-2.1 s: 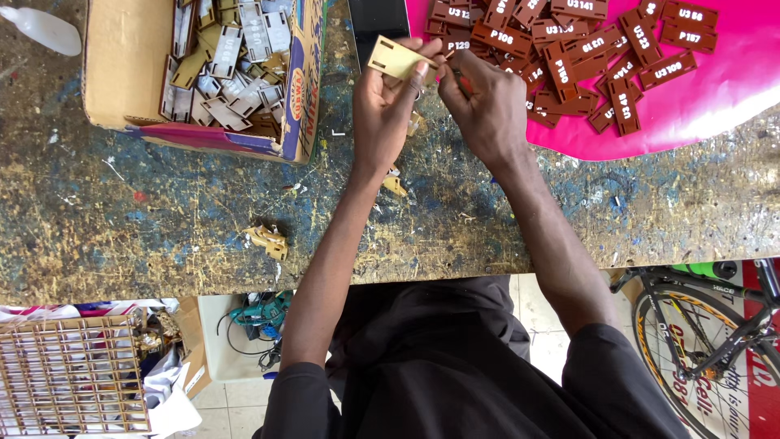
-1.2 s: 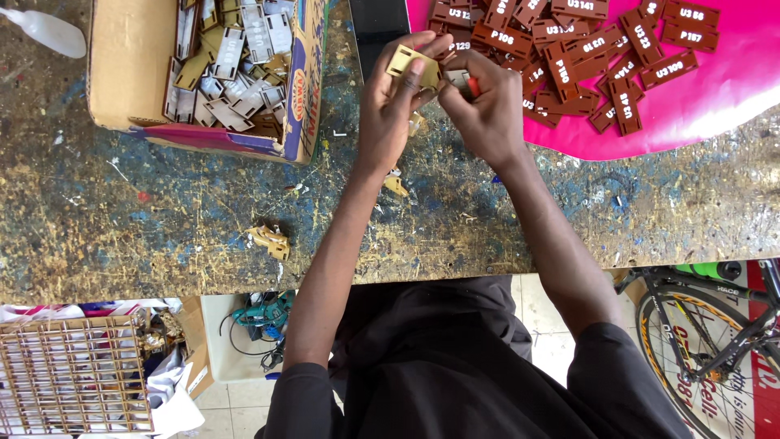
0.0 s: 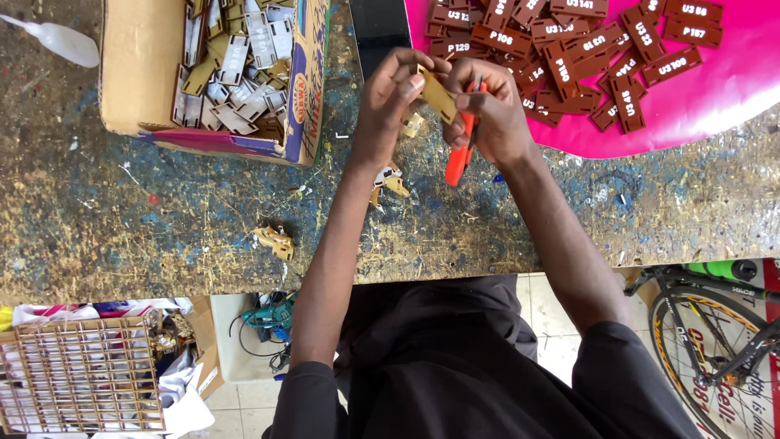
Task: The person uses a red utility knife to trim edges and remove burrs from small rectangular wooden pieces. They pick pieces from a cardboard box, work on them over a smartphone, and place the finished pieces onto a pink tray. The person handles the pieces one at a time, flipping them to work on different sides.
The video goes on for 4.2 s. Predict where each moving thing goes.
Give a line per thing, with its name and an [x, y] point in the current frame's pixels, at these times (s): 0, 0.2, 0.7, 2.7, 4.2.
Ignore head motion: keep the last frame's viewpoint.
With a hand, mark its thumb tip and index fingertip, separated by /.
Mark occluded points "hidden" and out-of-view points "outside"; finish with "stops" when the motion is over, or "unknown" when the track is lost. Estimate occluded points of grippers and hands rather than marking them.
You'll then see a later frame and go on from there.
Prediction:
red utility knife: [463, 137] [469, 138] [482, 147] [520, 88] [497, 104]
brown tag marked U3 83: [425, 78] [400, 74] [376, 55] [511, 5] [511, 5]
tan backing paper: [438, 95] [447, 101] [440, 139] hidden hidden
left hand: [422, 82]/[431, 67] [419, 77]/[418, 61] [370, 51]/[386, 37] outside [452, 68]/[438, 45]
right hand: [454, 100]/[455, 105] [472, 115]/[475, 115] [453, 142]/[453, 137] [528, 12]/[525, 24] [482, 35]/[483, 37]

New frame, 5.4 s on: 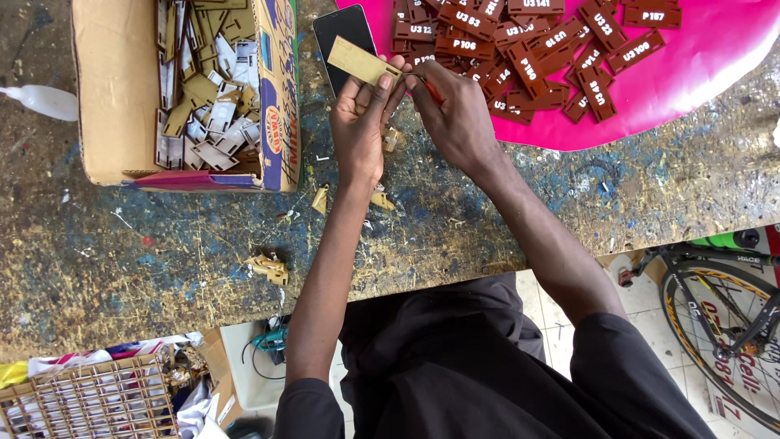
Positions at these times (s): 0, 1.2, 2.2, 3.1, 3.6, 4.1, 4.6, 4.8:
red utility knife: [433, 91] [432, 94] [433, 98] [433, 100] [452, 125] [447, 137] [455, 159] [455, 155]
brown tag marked U3 94: [364, 63] [364, 67] [376, 70] [390, 77] [391, 77] [389, 105] [332, 89] [341, 88]
tan backing paper: hidden hidden hidden hidden hidden [405, 95] [462, 107] [421, 146]
left hand: [388, 82]/[385, 60] [388, 85]/[386, 62] [377, 81]/[367, 70] [399, 86]/[386, 51] [380, 81]/[388, 40] [381, 84]/[404, 72] [299, 77]/[320, 33] [345, 77]/[333, 32]
right hand: [408, 80]/[404, 82] [404, 81]/[414, 103] [409, 88]/[408, 92] [413, 99]/[416, 97] [416, 99]/[426, 126] [419, 93]/[418, 112] [449, 137]/[461, 131] [427, 171]/[426, 165]

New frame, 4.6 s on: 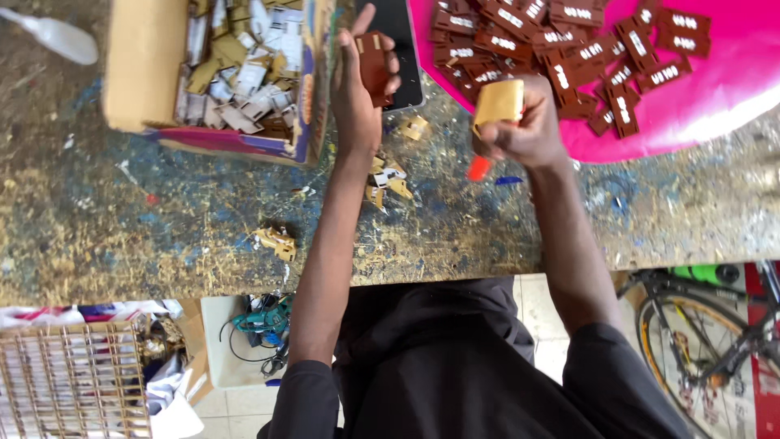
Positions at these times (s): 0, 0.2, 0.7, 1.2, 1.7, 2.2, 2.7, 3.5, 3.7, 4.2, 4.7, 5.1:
red utility knife: [486, 154] [487, 150] [483, 156] [472, 141] [480, 138] [476, 138] [483, 122] [482, 127] [483, 83] [480, 88] stops
brown tag marked U3 94: [373, 66] [384, 66] [419, 68] [433, 74] [434, 74] [432, 81] [427, 80] [404, 57] [400, 57] [412, 55] stops
tan backing paper: [498, 104] [452, 138] [441, 135] stops
left hand: [346, 47]/[368, 8] [391, 55]/[384, 8] [431, 69]/[432, 65] [441, 76]/[439, 78] [448, 78]/[445, 73] [453, 83]/[447, 76] [429, 70]/[447, 62] [415, 61]/[425, 49] [428, 70]/[424, 52] [435, 76]/[436, 63] stops
right hand: [485, 131]/[495, 128] [457, 162]/[455, 156] [453, 125]/[453, 146] [453, 72]/[452, 98] [458, 70]/[464, 78] [457, 73]/[465, 82] [477, 56]/[472, 62] [453, 68]/[455, 61] [465, 64]/[474, 90] [457, 71]/[457, 85] [457, 72]/[455, 88] [452, 73]/[459, 97]

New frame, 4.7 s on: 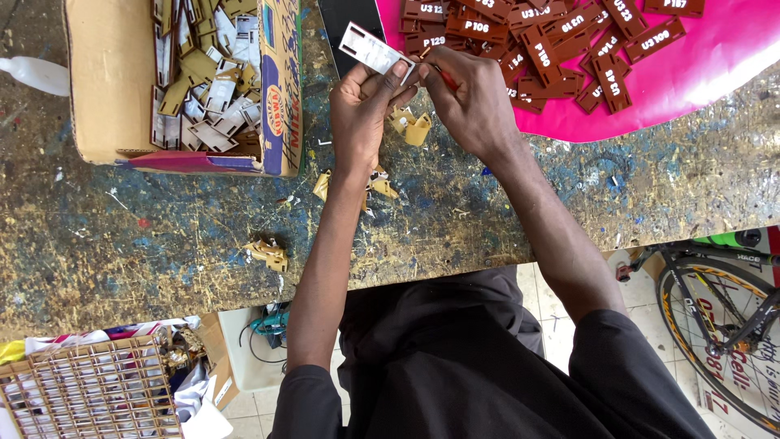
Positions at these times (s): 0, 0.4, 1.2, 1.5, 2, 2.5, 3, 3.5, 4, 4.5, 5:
red utility knife: [447, 79] [444, 78] [448, 78] [445, 74] [437, 84] [441, 87] [443, 106] [446, 151] [449, 130] [447, 115] [449, 116]
brown tag marked U3 94: [377, 54] [376, 55] [379, 52] [383, 57] [380, 61] [395, 80] [402, 78] [375, 61] [376, 58] [407, 60] [411, 64]
white and tan masking film with lettering: hidden hidden hidden hidden hidden hidden [391, 96] [406, 172] [380, 168] stops
left hand: [401, 73]/[402, 57] [402, 74]/[403, 61] [401, 73]/[401, 55] [401, 71]/[405, 54] [399, 67]/[390, 56] [361, 57]/[399, 63] [373, 60]/[401, 68] [365, 57]/[374, 20] [369, 59]/[362, 10] [399, 70]/[394, 28] [403, 73]/[401, 32]
right hand: [421, 65]/[424, 81] [417, 67]/[429, 90] [421, 65]/[423, 81] [416, 65]/[443, 84] [410, 76]/[425, 86] [414, 81]/[422, 79] [405, 107]/[419, 122] [419, 187]/[418, 177] [393, 98]/[413, 90] [422, 60]/[429, 76] [416, 64]/[433, 77]

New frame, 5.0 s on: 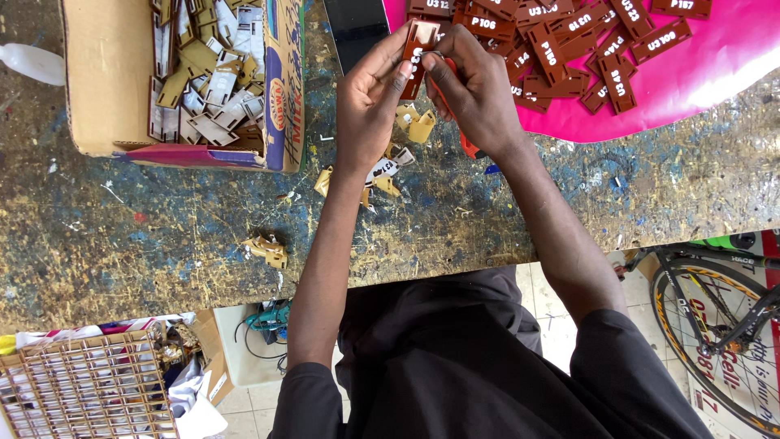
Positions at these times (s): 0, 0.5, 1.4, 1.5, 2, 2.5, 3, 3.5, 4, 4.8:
red utility knife: [455, 112] [447, 95] [461, 112] [463, 107] [436, 122] [442, 121] [441, 121] [442, 123] [449, 115] [447, 95]
brown tag marked U3 94: [417, 59] [400, 47] [391, 56] [400, 49] [409, 36] [423, 43] [424, 43] [424, 46] [403, 33] [367, 25]
left hand: [409, 68]/[407, 26] [396, 65]/[383, 17] [404, 72]/[368, 35] [396, 67]/[381, 30] [397, 61]/[407, 28] [408, 67]/[419, 38] [411, 66]/[421, 43] [411, 67]/[424, 45] [389, 60]/[401, 22] [358, 50]/[358, 11]
right hand: [422, 58]/[440, 72] [408, 102]/[428, 100] [418, 72]/[424, 72] [425, 58]/[435, 64] [423, 61]/[418, 84] [425, 61]/[429, 84] [425, 57]/[432, 84] [424, 62]/[429, 85] [420, 62]/[423, 74] [400, 106]/[417, 94]

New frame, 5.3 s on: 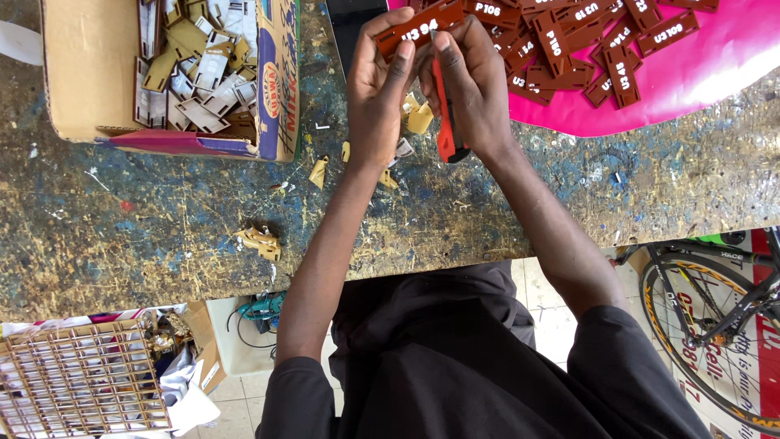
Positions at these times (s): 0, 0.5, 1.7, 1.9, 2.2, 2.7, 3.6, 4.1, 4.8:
right hand: [439, 39]/[440, 58] [437, 36]/[436, 50] [431, 42]/[422, 33] [432, 39]/[431, 43] [431, 38]/[428, 43] [431, 40]/[423, 29] [433, 44]/[444, 57] [438, 31]/[455, 50] [435, 37]/[452, 53]

